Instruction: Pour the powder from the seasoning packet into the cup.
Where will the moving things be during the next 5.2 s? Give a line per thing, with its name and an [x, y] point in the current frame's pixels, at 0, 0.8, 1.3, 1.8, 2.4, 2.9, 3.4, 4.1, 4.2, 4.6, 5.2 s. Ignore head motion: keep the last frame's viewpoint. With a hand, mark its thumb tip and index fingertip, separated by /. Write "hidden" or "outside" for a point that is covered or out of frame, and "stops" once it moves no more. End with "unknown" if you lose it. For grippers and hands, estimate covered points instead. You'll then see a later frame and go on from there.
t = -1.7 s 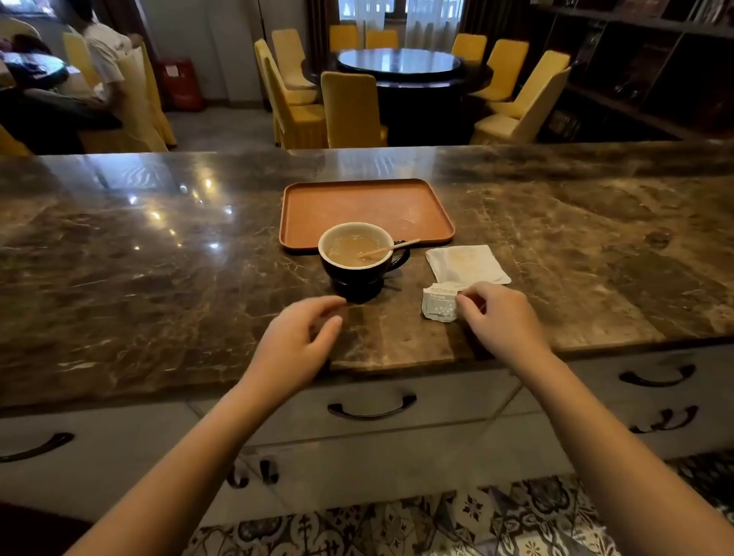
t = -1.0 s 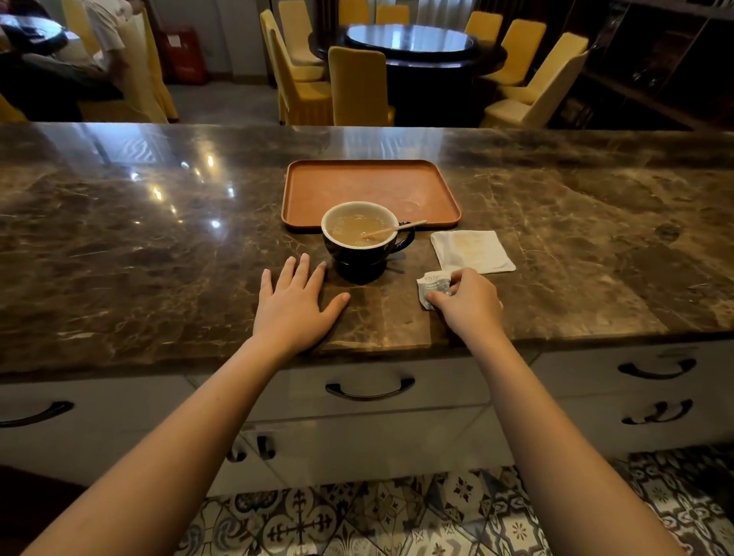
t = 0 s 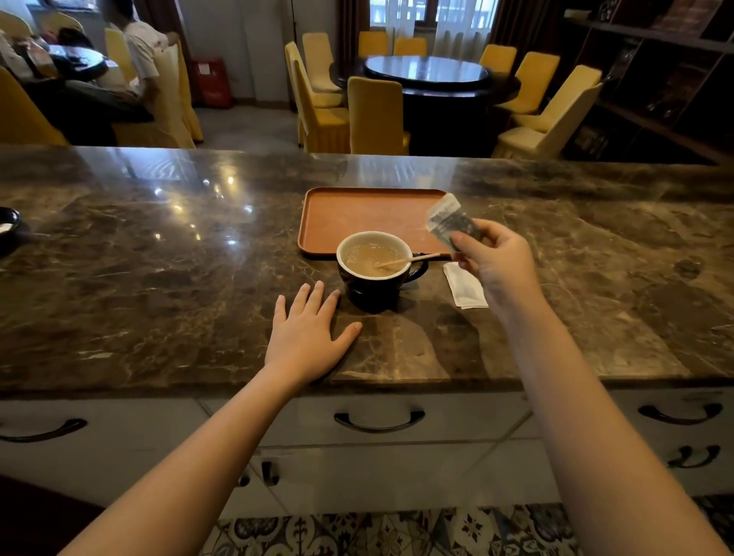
silver-gray seasoning packet: [452, 222] [402, 217] [393, 227] [389, 225] [393, 227] [392, 227] [393, 226] [392, 225] [392, 227] [400, 217] [410, 198]
right hand: [451, 237]/[454, 224] [404, 220]/[411, 211] [404, 220]/[403, 214] [400, 216]/[397, 214] [404, 219]/[402, 221] [396, 224]/[400, 225] [397, 220]/[401, 221] [398, 218]/[400, 212] [398, 219]/[399, 216] [404, 215]/[403, 218] [411, 206]/[410, 200]

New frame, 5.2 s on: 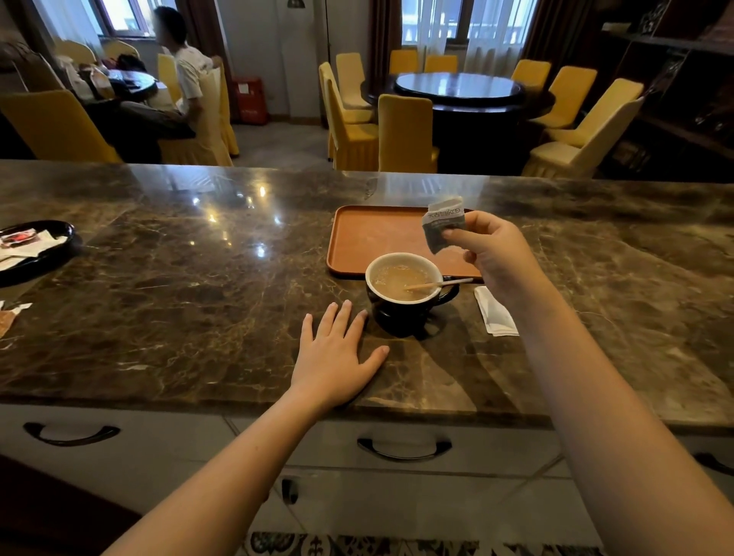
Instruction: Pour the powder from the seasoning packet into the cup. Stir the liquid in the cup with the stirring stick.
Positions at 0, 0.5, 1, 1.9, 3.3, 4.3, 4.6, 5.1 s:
silver-gray seasoning packet: [443, 224] [457, 225] [498, 241] [502, 344] [487, 362] stops
wooden stirring stick: [439, 284] [439, 284] [439, 284] [439, 284] [424, 287] [446, 279] [423, 274] [441, 282]
right hand: [444, 231]/[442, 224] [457, 233]/[455, 215] [503, 247]/[499, 236] [511, 343]/[508, 347] [437, 270]/[424, 274] [458, 261]/[446, 269] [440, 261]/[427, 266] [457, 258]/[444, 268]

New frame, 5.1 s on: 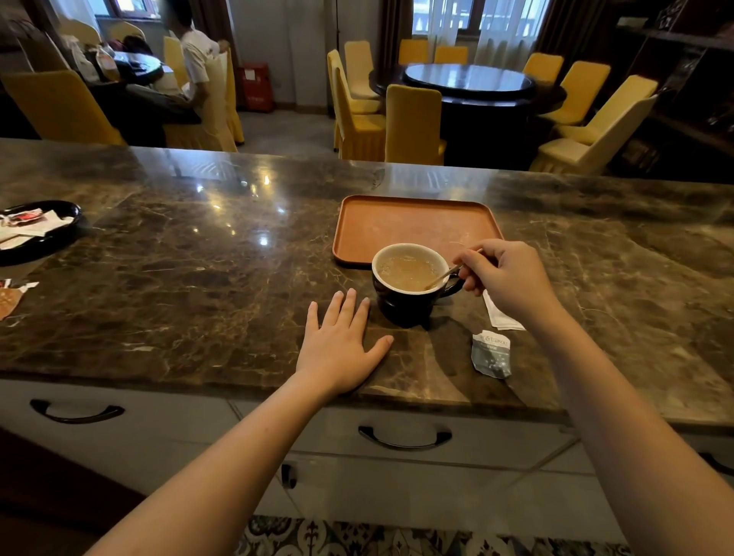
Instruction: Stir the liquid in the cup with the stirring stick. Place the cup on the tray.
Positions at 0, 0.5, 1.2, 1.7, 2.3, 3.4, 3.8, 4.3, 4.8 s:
wooden stirring stick: [447, 274] [427, 273] [429, 266] [450, 255] [455, 247] [557, 289] [536, 316] [528, 319] [532, 326]
right hand: [465, 250]/[452, 260] [447, 259]/[435, 262] [445, 252]/[433, 257] [479, 230]/[465, 235] [481, 229]/[469, 230] [587, 295]/[580, 282] [557, 331]/[555, 321] [546, 331]/[552, 336] [548, 339]/[553, 346]

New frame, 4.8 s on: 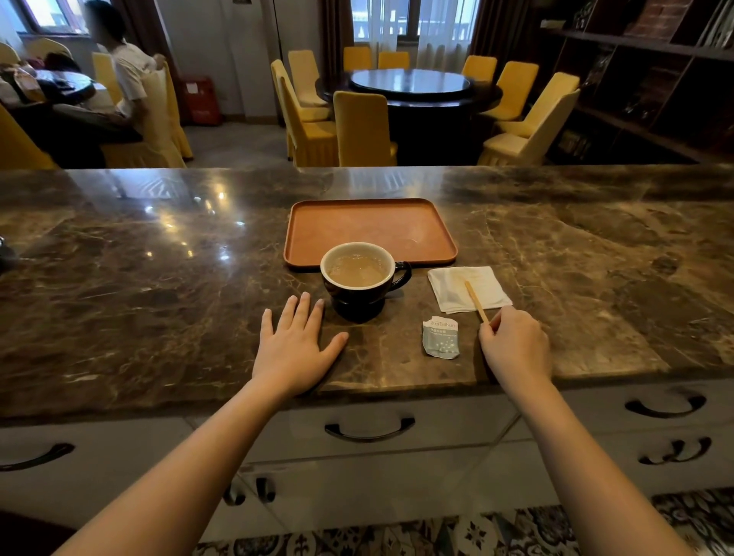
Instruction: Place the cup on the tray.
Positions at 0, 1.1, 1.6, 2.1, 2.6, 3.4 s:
wooden stirring stick: [479, 308] [490, 328] stops
black cup with white interior: [358, 280] [359, 279] [361, 276] [369, 222] [365, 215] [359, 212]
right hand: [490, 317]/[495, 323] [396, 271]/[394, 279] [399, 268]/[404, 273] [404, 220]/[413, 226] [397, 212]/[398, 220] [387, 209]/[386, 218]

